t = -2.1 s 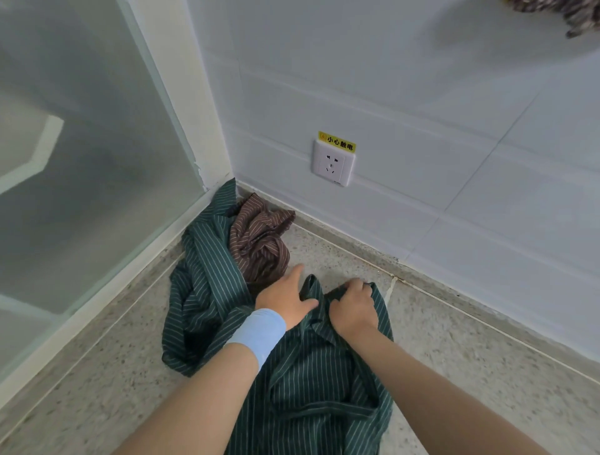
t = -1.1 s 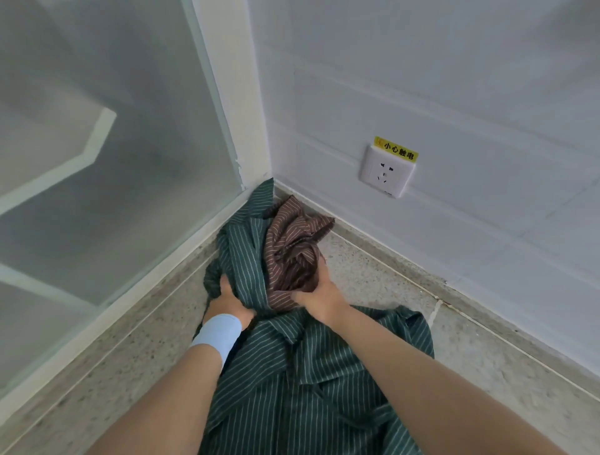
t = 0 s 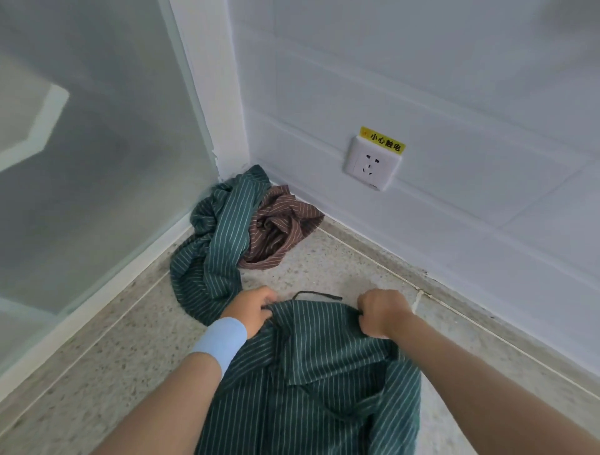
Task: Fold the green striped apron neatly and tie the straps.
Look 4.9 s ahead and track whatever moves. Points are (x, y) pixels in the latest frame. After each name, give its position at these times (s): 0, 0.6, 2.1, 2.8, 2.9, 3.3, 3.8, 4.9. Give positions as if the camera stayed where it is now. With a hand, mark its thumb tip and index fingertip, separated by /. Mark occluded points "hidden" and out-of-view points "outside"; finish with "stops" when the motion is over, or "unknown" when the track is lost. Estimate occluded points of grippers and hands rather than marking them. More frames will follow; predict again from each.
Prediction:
green striped apron: (309, 389) (267, 389) (291, 392) outside outside (303, 418) (302, 383) (315, 418)
left hand: (266, 310)/(275, 300) (261, 323)/(269, 321) outside/(245, 420) outside (237, 417)/(245, 426) (257, 337)/(238, 343) (223, 247)/(204, 246) (273, 385)/(276, 393)
right hand: (365, 313)/(371, 315) (353, 312)/(352, 306) (267, 435)/(264, 440) (294, 454)/(289, 448) (318, 389)/(308, 385) (336, 297)/(357, 297) (338, 241)/(333, 243) (343, 365)/(333, 366)

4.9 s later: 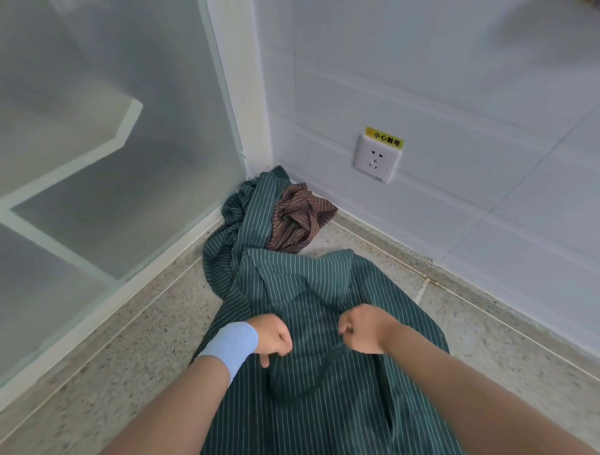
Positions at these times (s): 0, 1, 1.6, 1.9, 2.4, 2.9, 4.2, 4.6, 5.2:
green striped apron: (323, 371) (315, 344) (318, 360) (311, 365) (301, 374) (331, 383) (331, 373) (333, 352) (325, 332)
second green striped apron: (244, 225) (244, 225) (244, 225) (244, 225) (244, 225) (244, 225) (244, 225) (244, 225) (247, 203)
left hand: (288, 345)/(291, 352) (276, 293)/(289, 269) (204, 355)/(205, 342) (191, 350)/(194, 352) (224, 346)/(222, 353) (281, 414)/(276, 384) (292, 334)/(304, 334) (325, 289)/(329, 269) (292, 200)/(285, 193)
right hand: (350, 332)/(341, 335) (317, 285)/(306, 257) (260, 378)/(264, 345) (259, 366)/(272, 359) (314, 277)/(308, 281) (325, 350)/(314, 334) (359, 312)/(348, 297) (353, 285)/(353, 289) (322, 240)/(331, 204)

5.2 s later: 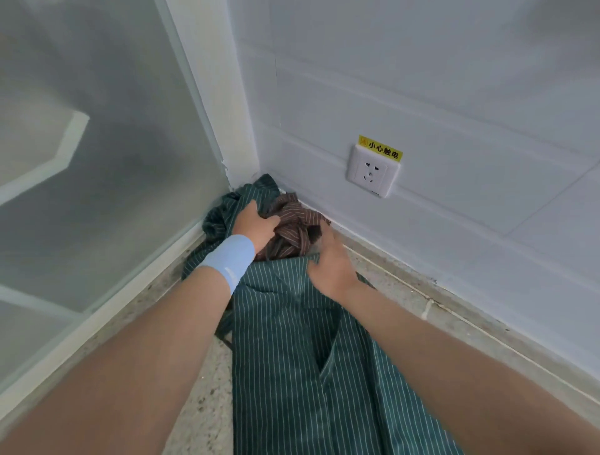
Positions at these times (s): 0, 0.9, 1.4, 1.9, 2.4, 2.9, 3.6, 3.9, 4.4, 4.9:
green striped apron: (314, 371) (319, 376) (336, 395) (340, 443) (301, 444) (301, 417) (294, 440) (291, 414) (299, 378) (303, 357)
second green striped apron: (230, 218) (224, 246) stops
left hand: (277, 219)/(270, 209) (282, 366)/(281, 328) (340, 432)/(350, 414) (390, 433)/(381, 430) outside (314, 416)/(317, 382) (260, 341)/(267, 353) (223, 317)/(223, 298) (312, 278)/(319, 263) (335, 280)/(329, 265)
right hand: (312, 262)/(321, 222) (315, 370)/(320, 334) (424, 419)/(452, 402) (414, 452)/(417, 453) outside/(325, 438) (381, 392)/(389, 384) (298, 334)/(295, 335) (320, 337)/(311, 326) (346, 278)/(348, 271) (333, 259)/(334, 254)

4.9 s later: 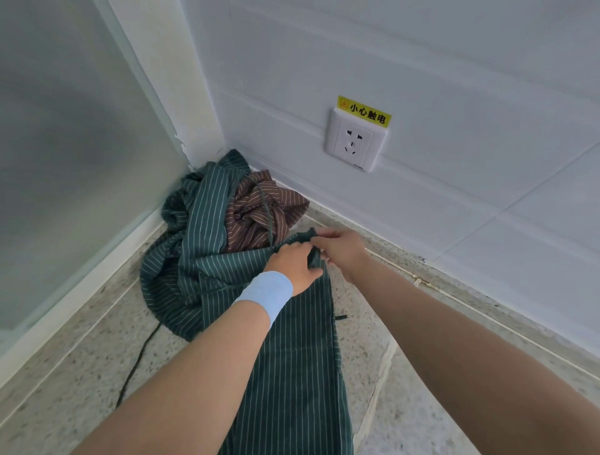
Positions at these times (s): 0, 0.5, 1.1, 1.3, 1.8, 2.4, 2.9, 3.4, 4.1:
green striped apron: (286, 356) (288, 351) (291, 352) (285, 360) (282, 405) (288, 444) (288, 448) outside outside
left hand: (318, 266)/(311, 249) (318, 233)/(306, 245) (273, 295)/(280, 288) (251, 360)/(251, 347) (256, 408)/(249, 432) outside outside outside outside
right hand: (315, 243)/(316, 238) (315, 265)/(311, 244) (327, 285)/(323, 243) (312, 304)/(302, 268) (313, 413)/(302, 374) outside outside outside outside

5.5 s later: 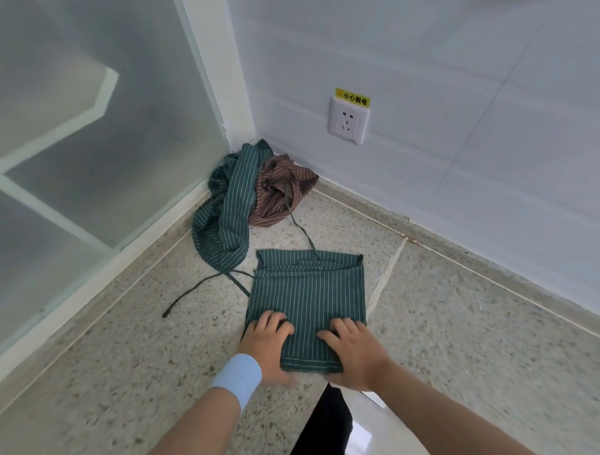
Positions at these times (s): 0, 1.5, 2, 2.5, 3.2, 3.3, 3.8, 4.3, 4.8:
green striped apron: (307, 310) (316, 305) (306, 306) (314, 302) (313, 294) (313, 293) (312, 291) (311, 294) (318, 294)
left hand: (294, 379)/(291, 332) (318, 309)/(320, 292) (274, 315)/(276, 284) (299, 334)/(295, 321) (297, 314)/(307, 301) (299, 325)/(304, 309) (281, 316)/(285, 303) (273, 292)/(283, 280) (309, 312)/(315, 290)
right hand: (326, 373)/(324, 336) (323, 305)/(316, 281) (329, 305)/(327, 279) (336, 327)/(342, 322) (335, 312)/(324, 299) (334, 310)/(325, 304) (342, 303)/(340, 297) (340, 286)/(342, 269) (341, 285)/(344, 281)

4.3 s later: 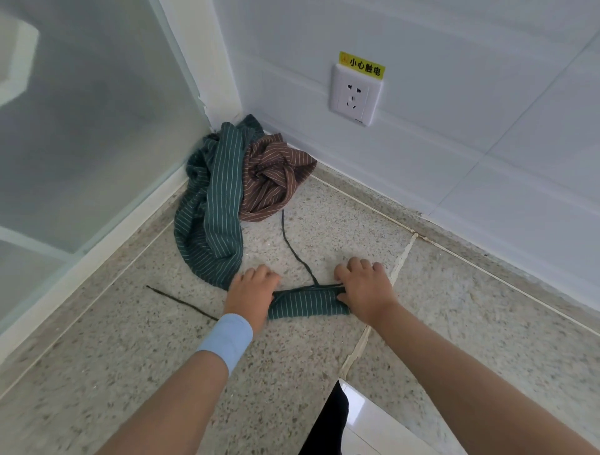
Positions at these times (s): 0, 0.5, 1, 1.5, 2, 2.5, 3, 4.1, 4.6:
green striped apron: (307, 302) (315, 302) (309, 306) (307, 306) (314, 309) (296, 298) (286, 325) (282, 259) (260, 245)
left hand: (264, 300)/(275, 287) (305, 324)/(311, 297) (261, 299)/(269, 279) (267, 318)/(274, 314) (291, 318)/(299, 297) (282, 312)/(299, 306) (298, 315)/(307, 280) (302, 292)/(263, 213) (266, 266)/(251, 229)
right hand: (339, 293)/(342, 274) (341, 293)/(345, 287) (334, 313)/(316, 289) (327, 311)/(321, 292) (329, 312)/(321, 297) (336, 276)/(308, 251) (318, 282)/(302, 259) (317, 208)/(313, 238) (338, 298)/(317, 289)

